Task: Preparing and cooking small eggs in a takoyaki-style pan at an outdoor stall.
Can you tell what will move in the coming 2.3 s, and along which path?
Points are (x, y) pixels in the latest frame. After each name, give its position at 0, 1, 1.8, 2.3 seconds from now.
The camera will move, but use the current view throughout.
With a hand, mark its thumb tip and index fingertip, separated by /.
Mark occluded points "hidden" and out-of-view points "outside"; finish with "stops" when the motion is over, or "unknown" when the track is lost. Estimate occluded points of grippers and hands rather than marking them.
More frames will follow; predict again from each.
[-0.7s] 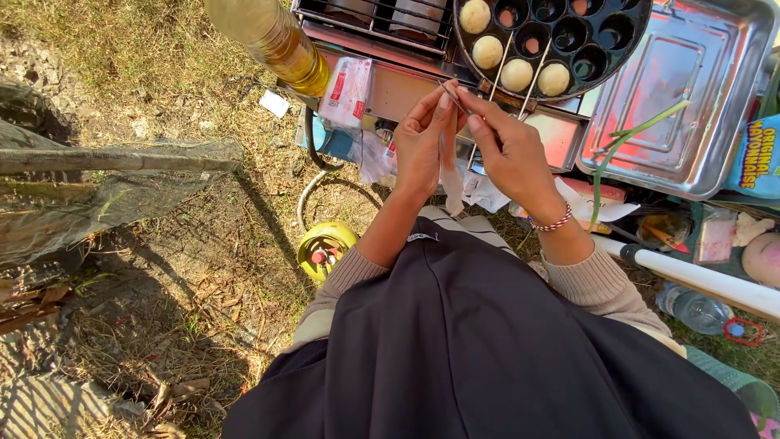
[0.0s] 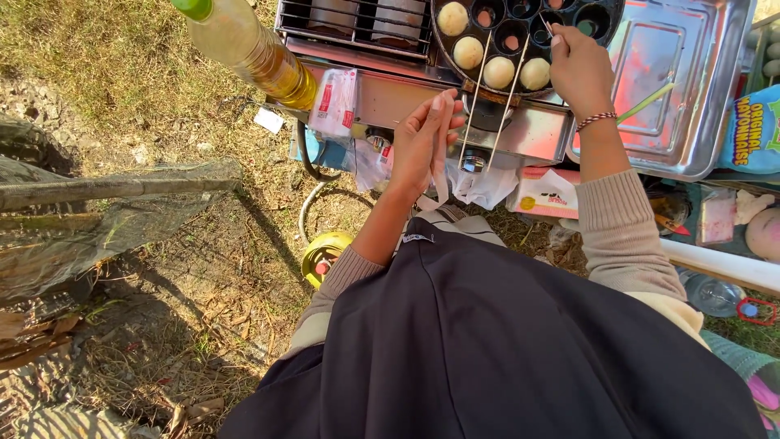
small knife with patterned handle: (551, 32) (462, 84) (371, 92) (395, 111)
sausage in peeled plastic wrapper: (440, 149) (422, 141) hidden hidden
white and red plastic packet: (335, 101) (335, 101) (322, 104) (306, 89)
left hand: (437, 100)/(451, 91) (427, 92)/(434, 81) (354, 83)/(350, 81) (320, 95)/(312, 86)
right hand: (560, 34)/(558, 19) (478, 78)/(468, 57) (383, 103)/(384, 89) (322, 89)/(331, 47)

